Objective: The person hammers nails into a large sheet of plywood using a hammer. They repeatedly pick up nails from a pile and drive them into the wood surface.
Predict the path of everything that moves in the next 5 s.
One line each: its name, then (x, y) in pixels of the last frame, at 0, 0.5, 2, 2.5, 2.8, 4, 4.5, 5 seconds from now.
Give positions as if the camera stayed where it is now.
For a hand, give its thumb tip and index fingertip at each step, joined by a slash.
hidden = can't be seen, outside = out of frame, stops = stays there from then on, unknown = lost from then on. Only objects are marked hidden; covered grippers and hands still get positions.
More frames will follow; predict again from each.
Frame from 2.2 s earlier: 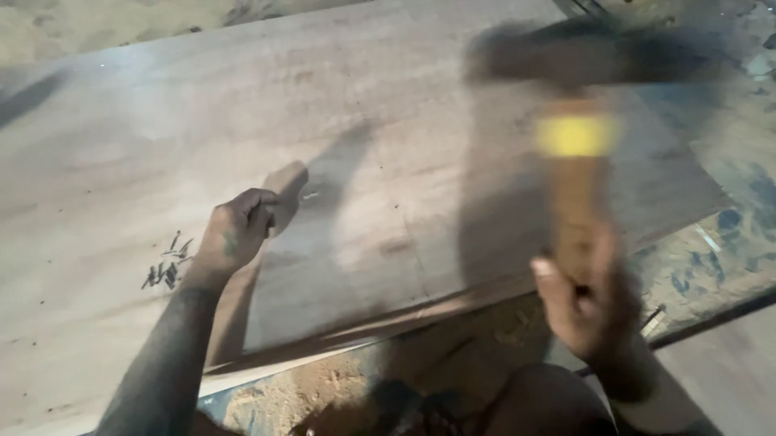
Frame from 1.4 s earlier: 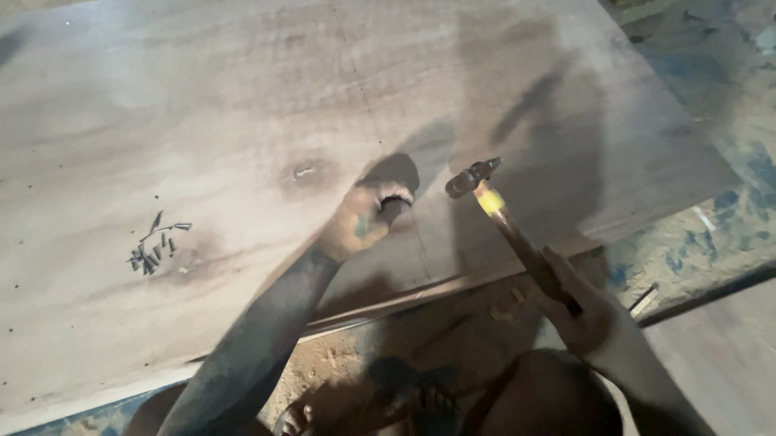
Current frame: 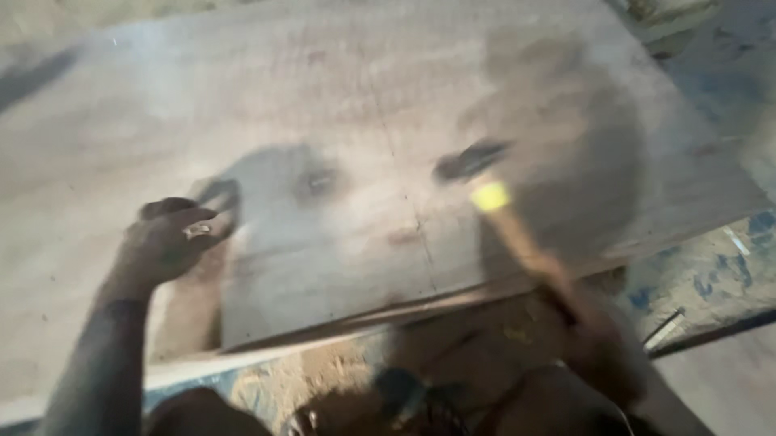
wooden-handled hammer with yellow band: (512, 233) (741, 268) (502, 275) (494, 266) (482, 266) (541, 240) (460, 171) (373, 110)
small metal nail: hidden hidden hidden hidden hidden outside (204, 109) (246, 105)
left hand: (216, 229)/(216, 209) (183, 203)/(185, 198) (420, 242)/(431, 232) (244, 200)/(245, 183) (177, 208)/(180, 203) (17, 194)/(22, 176) (216, 115)/(221, 105) (265, 119)/(268, 113)
right hand: (513, 305)/(522, 251) (506, 313)/(504, 252) (547, 342)/(534, 278) (553, 343)/(546, 278) (533, 333)/(522, 271) (472, 259)/(480, 199) (483, 221)/(496, 162) (398, 165)/(401, 114)

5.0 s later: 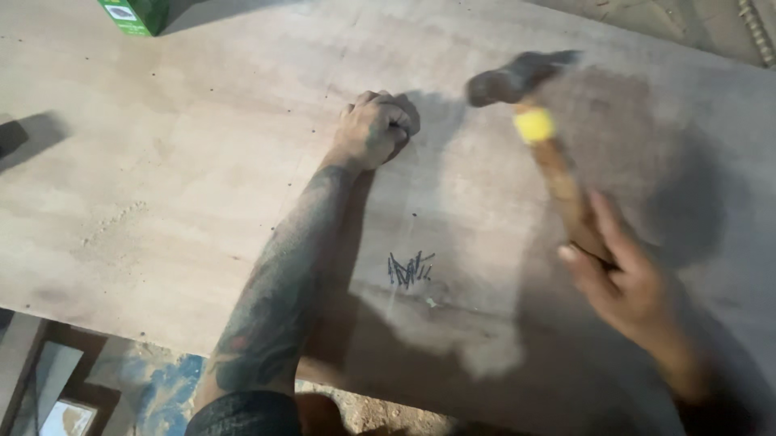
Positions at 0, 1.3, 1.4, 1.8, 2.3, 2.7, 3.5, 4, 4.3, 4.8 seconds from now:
wooden-handled hammer with yellow band: (557, 173) (452, 179) (502, 122) (485, 86) (395, 193) (465, 210) (531, 190) (552, 184) (536, 189) (515, 185)
small metal nail: (398, 126) (334, 180) (334, 180) (334, 180) hidden hidden hidden hidden hidden hidden
small metal nail: hidden hidden hidden hidden hidden hidden (379, 125) (436, 138) (450, 149) (446, 149)
left hand: (402, 136)/(407, 129) (376, 236)/(387, 220) (370, 339)/(384, 305) (351, 326)/(354, 293) (324, 336)/(325, 309) (336, 326)/(336, 303) (367, 112)/(374, 107) (426, 144)/(433, 135) (440, 152)/(449, 142) (439, 156)/(446, 147)
right hand: (569, 255)/(598, 192) (468, 227)/(476, 165) (482, 231)/(509, 163) (460, 230)/(477, 166) (439, 247)/(434, 187) (475, 271)/(477, 203) (536, 249)/(545, 197) (560, 260)/(576, 203) (554, 255)/(570, 201) (539, 248)/(546, 204)

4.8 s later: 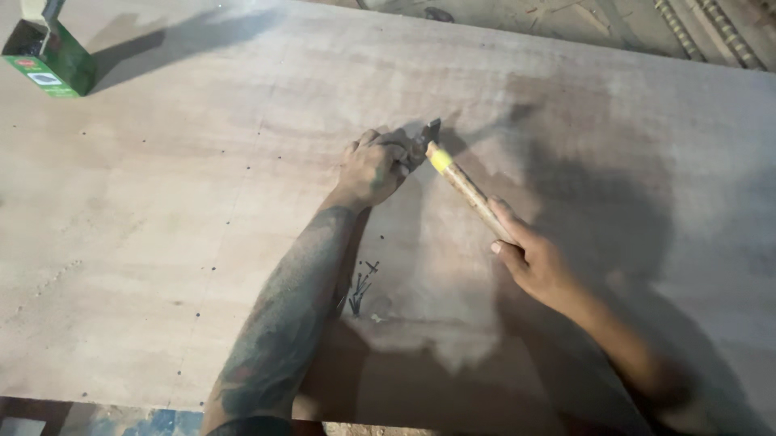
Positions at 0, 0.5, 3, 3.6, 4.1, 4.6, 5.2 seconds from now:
wooden-handled hammer with yellow band: (470, 193) (495, 170) hidden (414, 209) (418, 212) (511, 243) (492, 215)
small metal nail: (403, 166) (374, 208) (374, 208) (374, 208) (374, 208) hidden hidden
left hand: (403, 173)/(408, 164) (357, 206)/(364, 205) (429, 374)/(431, 332) (338, 318)/(342, 270) (342, 301)/(343, 275) (341, 275)/(344, 263) (384, 178)/(388, 171)
right hand: (498, 247)/(499, 206) (500, 245)/(507, 192) unknown

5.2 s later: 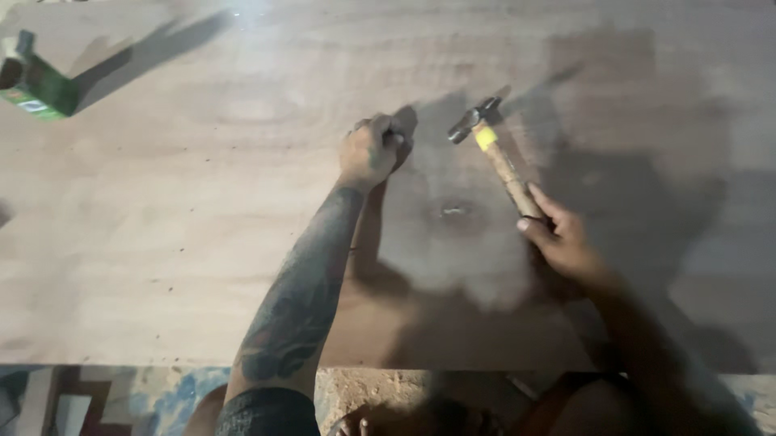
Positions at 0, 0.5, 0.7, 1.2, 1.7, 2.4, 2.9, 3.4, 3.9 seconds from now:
wooden-handled hammer with yellow band: (508, 176) (493, 178) (476, 183) (503, 156) (449, 208) (481, 182) (572, 218) (590, 193) (550, 187)
small metal nail: (395, 136) (418, 143) (422, 145) (406, 169) (406, 169) (406, 169) hidden hidden hidden
small metal nail: hidden hidden hidden hidden hidden hidden (397, 200) (479, 142) (493, 138)
left hand: (396, 140)/(400, 132) (418, 154)/(423, 149) (421, 154)/(425, 146) (361, 160)/(379, 149) (307, 310)/(316, 303) (309, 329)/(311, 328) (396, 192)/(406, 191) (474, 147)/(481, 141) (482, 153)/(490, 143)
right hand: (522, 224)/(533, 187) (515, 235)/(519, 190) (501, 234)/(504, 189) (506, 236)/(525, 187) (484, 251)/(487, 211) (489, 258)/(503, 207) (566, 287)/(590, 235) (573, 268)/(604, 217) (560, 258)/(573, 212)

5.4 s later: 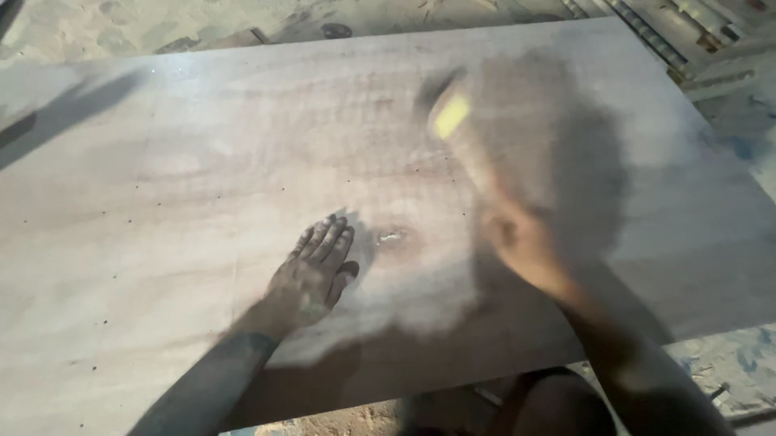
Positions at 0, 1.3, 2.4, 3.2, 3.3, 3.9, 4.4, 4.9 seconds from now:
wooden-handled hammer with yellow band: (477, 163) (531, 184) (511, 156) (540, 134) (490, 176) (534, 141) (516, 173) (511, 174)
left hand: (344, 273)/(343, 231) (437, 148)/(443, 141) (350, 186)/(366, 163) (374, 260)/(378, 220) (370, 257)/(376, 228) (368, 233)/(359, 220) (371, 194)/(384, 176) (427, 152)/(434, 148)
right hand: (500, 218)/(508, 173) (534, 234)/(549, 200) (541, 202)/(543, 179) (527, 201)/(541, 160) (523, 204)/(536, 160) (521, 210)/(535, 178) (525, 218)/(534, 183) (522, 221)/(532, 179)

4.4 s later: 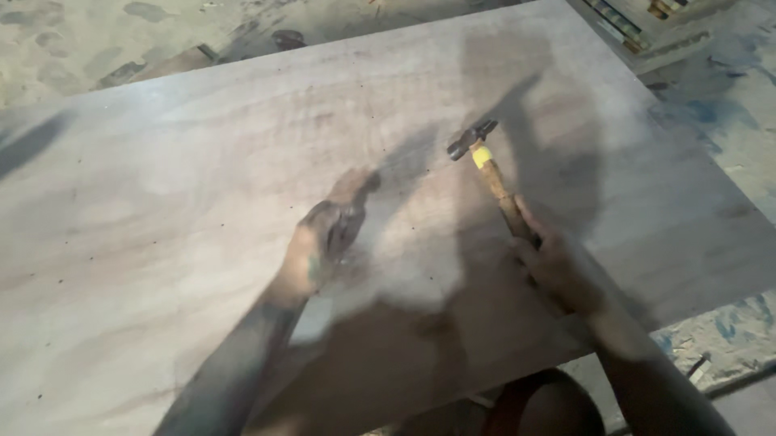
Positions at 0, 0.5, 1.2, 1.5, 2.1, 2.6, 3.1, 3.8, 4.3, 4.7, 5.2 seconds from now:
wooden-handled hammer with yellow band: (500, 191) (495, 190) (467, 190) (460, 196) (597, 134) (465, 204) (569, 226) (563, 222) (564, 218) (557, 198) (522, 181)
small metal nail: hidden hidden hidden hidden hidden hidden hidden (333, 244) (447, 159) (466, 155) (466, 163)
left hand: (341, 226)/(353, 206) (403, 168)/(410, 162) (408, 177)/(419, 166) (388, 174)/(395, 151) (351, 303)/(354, 258) (362, 265)/(360, 252) (321, 270)/(330, 254) (337, 241)/(342, 237) (435, 168)/(449, 156) (458, 162)/(466, 155) (462, 165)/(464, 158)
right hand: (512, 241)/(520, 200) (510, 241)/(518, 195) (495, 246)/(492, 202) (500, 233)/(496, 195) (521, 232)/(532, 195) (495, 247)/(500, 200) (563, 279)/(577, 233) (559, 277)/(574, 234) (558, 269)/(576, 225) (552, 263)/(563, 227) (539, 223)/(548, 186)

